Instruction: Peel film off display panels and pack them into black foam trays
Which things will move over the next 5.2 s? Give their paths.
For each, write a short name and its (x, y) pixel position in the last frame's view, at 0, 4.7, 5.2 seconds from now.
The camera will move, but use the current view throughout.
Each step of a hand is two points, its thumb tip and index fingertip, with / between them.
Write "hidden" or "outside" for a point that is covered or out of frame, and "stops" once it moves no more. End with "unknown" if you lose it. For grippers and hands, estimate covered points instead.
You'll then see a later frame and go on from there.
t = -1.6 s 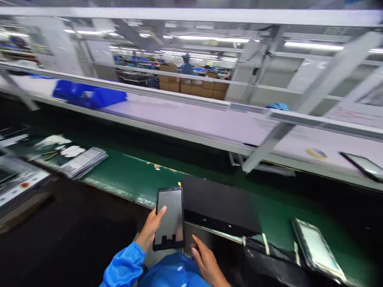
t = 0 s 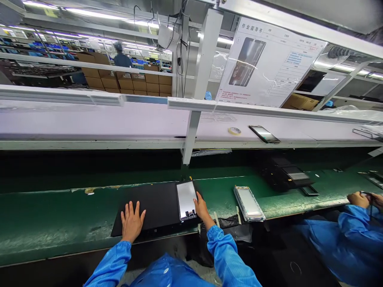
clear touch glass panel with dark border: hidden (254, 204) (249, 224)
clear plastic sleeve: hidden (254, 204) (248, 223)
left hand: (143, 211)/(138, 203) (260, 244)/(252, 242) (258, 223)/(253, 218)
right hand: (194, 199)/(195, 192) (259, 211)/(253, 205) (266, 256)/(256, 233)

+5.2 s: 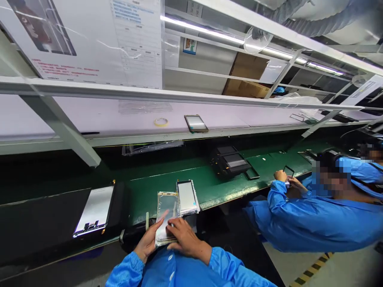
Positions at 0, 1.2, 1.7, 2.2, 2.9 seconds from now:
clear touch glass panel with dark border: (168, 218) (151, 247) (149, 249) (143, 255) (138, 265)
clear plastic sleeve: (168, 216) (176, 216) hidden hidden hidden
clear protective film: hidden hidden (144, 254) (137, 260) (133, 268)
left hand: (165, 217)/(170, 211) (135, 274)/(148, 243) (135, 255)/(145, 250) (128, 262)/(138, 256) (117, 278)/(127, 271)
right hand: (166, 251)/(166, 228) (190, 205)/(194, 206) (167, 219)/(168, 220) (160, 224)/(160, 227) (148, 248)/(152, 251)

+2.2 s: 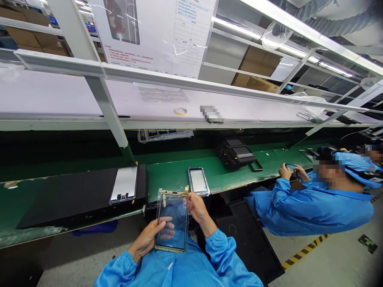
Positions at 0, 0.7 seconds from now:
clear touch glass panel with dark border: (172, 221) (168, 228)
clear protective film: (172, 221) (168, 227)
left hand: (166, 221)/(171, 219) (161, 230)/(165, 228)
right hand: (190, 195)/(187, 199) (176, 215)/(179, 218)

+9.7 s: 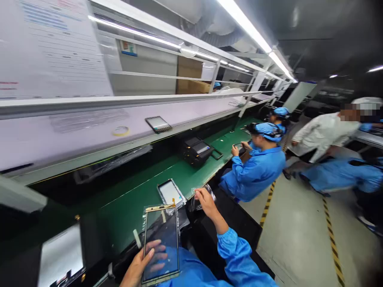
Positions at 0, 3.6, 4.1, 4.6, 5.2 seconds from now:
clear touch glass panel with dark border: (162, 242) (151, 205) (162, 120) (158, 121) (157, 122)
right hand: (196, 191)/(193, 192) (170, 203)/(167, 195) (170, 119)/(169, 117) (168, 124)/(166, 121) (173, 205)/(167, 203)

